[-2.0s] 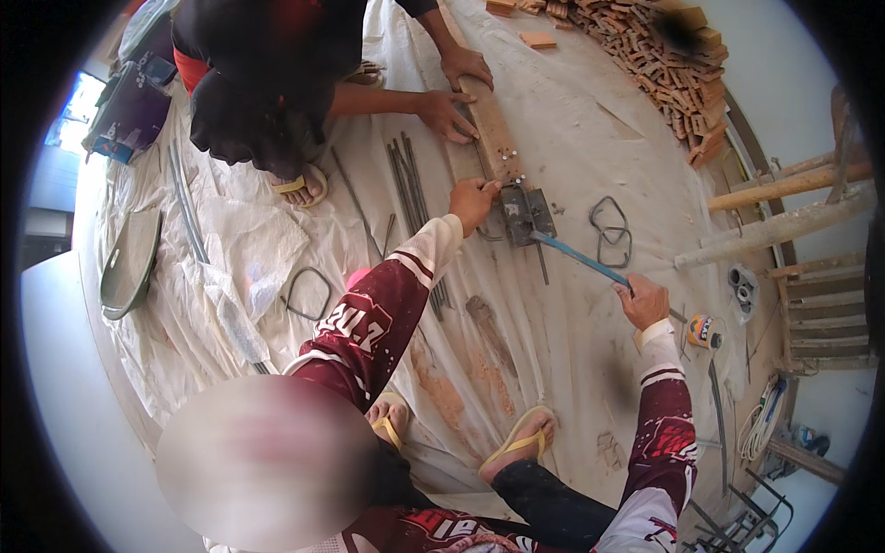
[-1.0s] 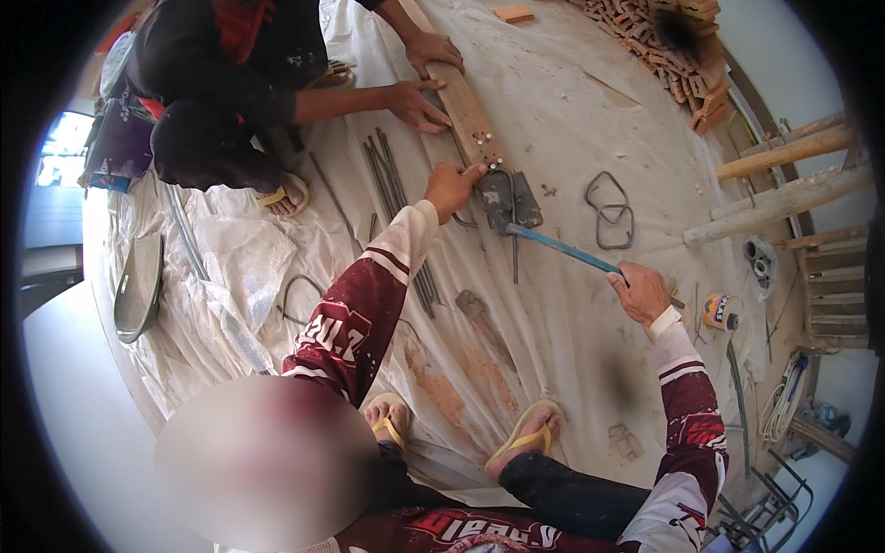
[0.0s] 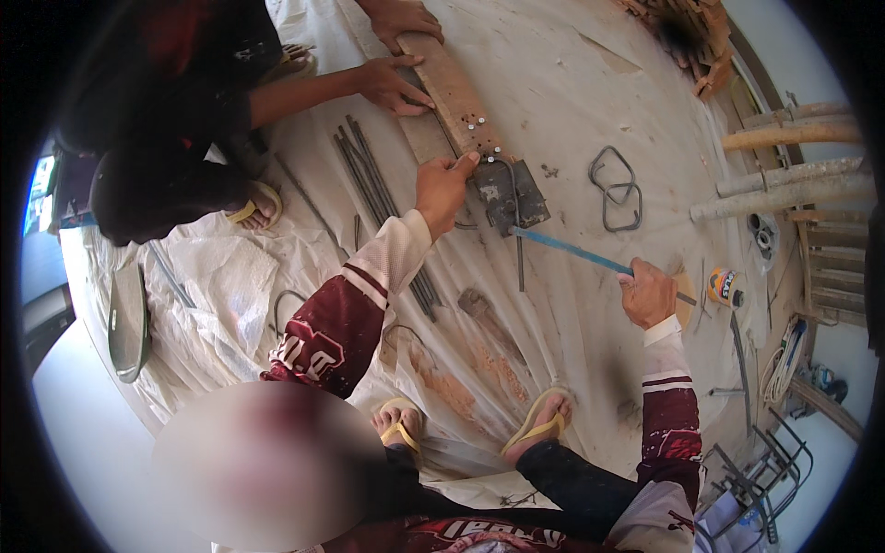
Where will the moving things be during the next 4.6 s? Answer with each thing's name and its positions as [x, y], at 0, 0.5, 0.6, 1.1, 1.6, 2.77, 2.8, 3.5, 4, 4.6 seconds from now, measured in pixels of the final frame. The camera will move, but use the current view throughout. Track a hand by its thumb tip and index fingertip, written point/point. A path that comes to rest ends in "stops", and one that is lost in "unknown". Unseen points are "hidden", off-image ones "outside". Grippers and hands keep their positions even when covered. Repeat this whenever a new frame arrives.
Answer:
blue rebar bending wrench: [603, 261] [560, 304] [551, 312] [540, 319] [516, 332] [518, 315] [519, 318] [560, 322] [614, 306] [595, 276]
bent rebar stirrup: [495, 191] [494, 200] [496, 201] [490, 196] [483, 201] [485, 192] [486, 193] [507, 185] [548, 198] [492, 259]
left hand: [475, 153]/[471, 173] [474, 158]/[474, 178] [473, 156]/[473, 176] [473, 152]/[469, 172] [463, 154]/[460, 173] [464, 154]/[462, 172] [464, 154]/[462, 172] [501, 116]/[507, 121] [512, 201]/[510, 161] [469, 260]/[464, 225]
right hand: [617, 271]/[636, 277] [572, 333]/[585, 342] [556, 340]/[565, 353] [558, 369]/[546, 391] [516, 389]/[517, 398] [508, 376]/[492, 388] [508, 376]/[492, 389] [522, 379]/[507, 388] [562, 335]/[547, 346] [533, 306]/[526, 314]

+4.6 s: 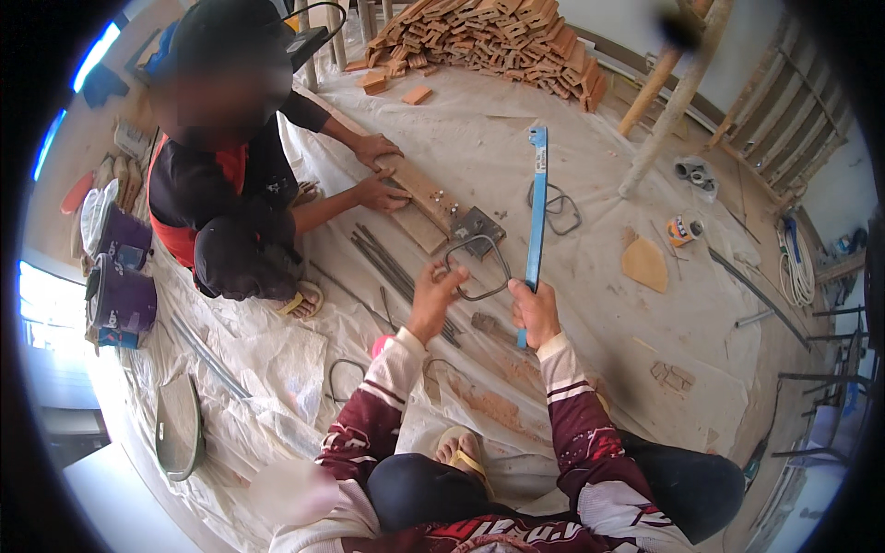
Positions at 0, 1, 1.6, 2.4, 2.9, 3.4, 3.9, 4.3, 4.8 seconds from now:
blue rebar bending wrench: [535, 238] [548, 295] [532, 325] [514, 345] stops
bent rebar stirrup: [476, 267] [454, 222] [468, 214] [468, 213] [463, 216] [463, 218] [465, 222] [490, 200] [469, 247]
left hand: [460, 268]/[452, 256] [443, 204]/[442, 220] [462, 179]/[458, 193] [461, 178]/[458, 200] [455, 180]/[452, 198] [444, 185]/[449, 203] [452, 187]/[452, 207] [470, 172]/[473, 178] [452, 230]/[456, 227]
right hand: [512, 282]/[512, 292] [548, 338]/[546, 350] [532, 363]/[530, 374] [515, 366]/[531, 377] [470, 202]/[475, 208] [464, 225]/[470, 216] [474, 225]/[481, 221] [499, 214]/[505, 201] [468, 267]/[476, 242]

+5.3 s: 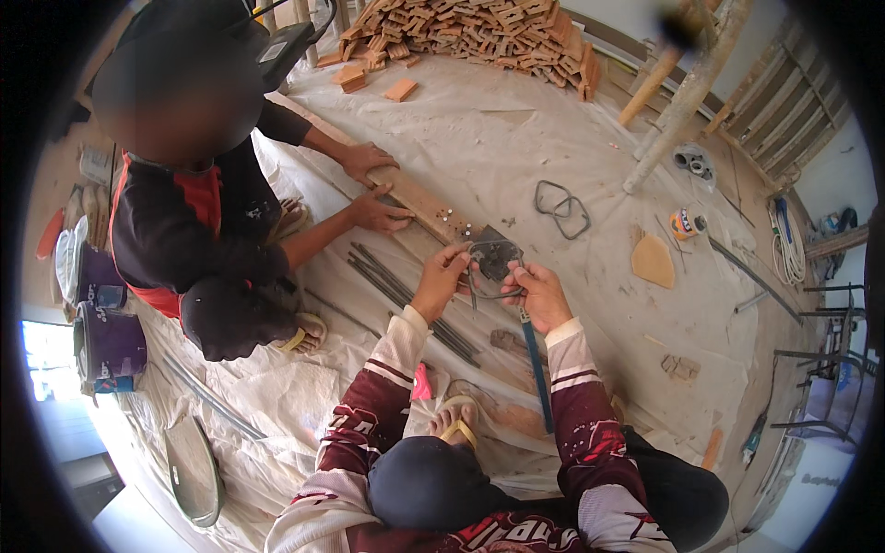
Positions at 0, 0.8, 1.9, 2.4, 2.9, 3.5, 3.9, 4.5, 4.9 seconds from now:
blue rebar bending wrench: [536, 362] [536, 362] [535, 351] [531, 351] [538, 346] [555, 334] [553, 336] [550, 336] [560, 319]
bent rebar stirrup: [494, 271] [473, 227] [474, 233] [468, 236] [485, 224] [481, 249] [468, 255] [474, 259] [477, 261]
left hand: [463, 252]/[470, 249] [456, 215]/[451, 203] [443, 207]/[446, 222] [440, 216]/[450, 221] [463, 224]/[471, 227] [449, 258]/[449, 237] [439, 261]/[441, 239] [446, 246]/[449, 243] [447, 245]/[451, 260]
right hand: [519, 266]/[509, 266] [489, 226]/[488, 225] [532, 357]/[546, 355] [531, 377]/[546, 365] [533, 374]/[541, 374] [546, 355]/[550, 354] [543, 358]/[547, 358] [541, 359]/[545, 356] [553, 340]/[558, 341]

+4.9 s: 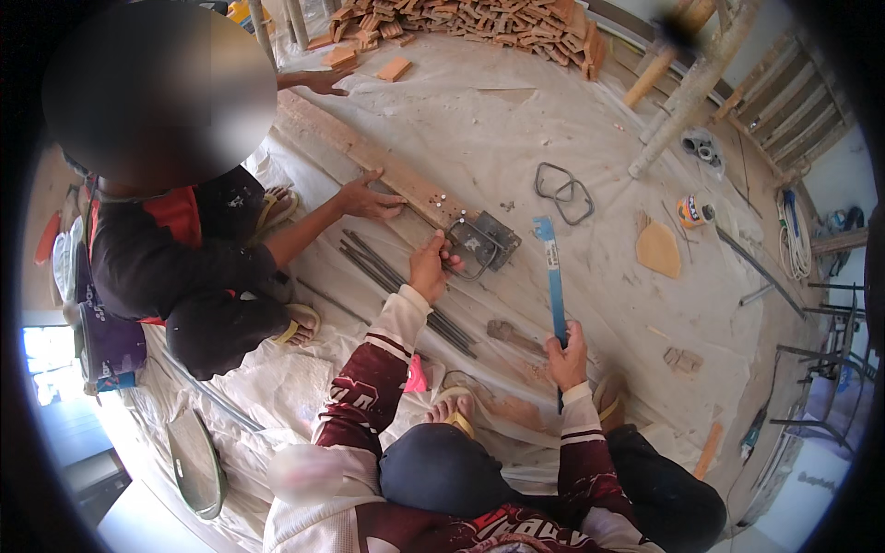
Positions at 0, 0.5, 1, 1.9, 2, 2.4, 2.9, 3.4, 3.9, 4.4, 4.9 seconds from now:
blue rebar bending wrench: [559, 311] [584, 269] [579, 221] [568, 208] [568, 203] [581, 235] [563, 314] [547, 341] [553, 325] [525, 281] [519, 252]
bent rebar stirrup: [472, 247] [468, 247] [464, 250] [467, 250] [469, 251] [467, 249] [474, 257] [478, 259] [473, 257] [489, 297] [489, 280]
left hand: [440, 231]/[444, 247] [443, 225]/[442, 239] [442, 227]/[440, 242] [444, 230]/[444, 248] [444, 231]/[445, 249] [439, 228]/[450, 247] [452, 256]/[459, 277] [469, 262]/[449, 277] [434, 231]/[433, 262] [473, 270]/[486, 285] [491, 289]/[491, 274]
right hand: [551, 332]/[556, 332] [600, 282]/[609, 275] [599, 223]/[606, 212] [585, 203]/[596, 190] [585, 198]/[597, 184] [606, 245]/[625, 246] [573, 342]/[586, 354] [546, 365]/[550, 380] [538, 346]/[536, 356] [506, 294]/[503, 304] [503, 257]/[501, 270]

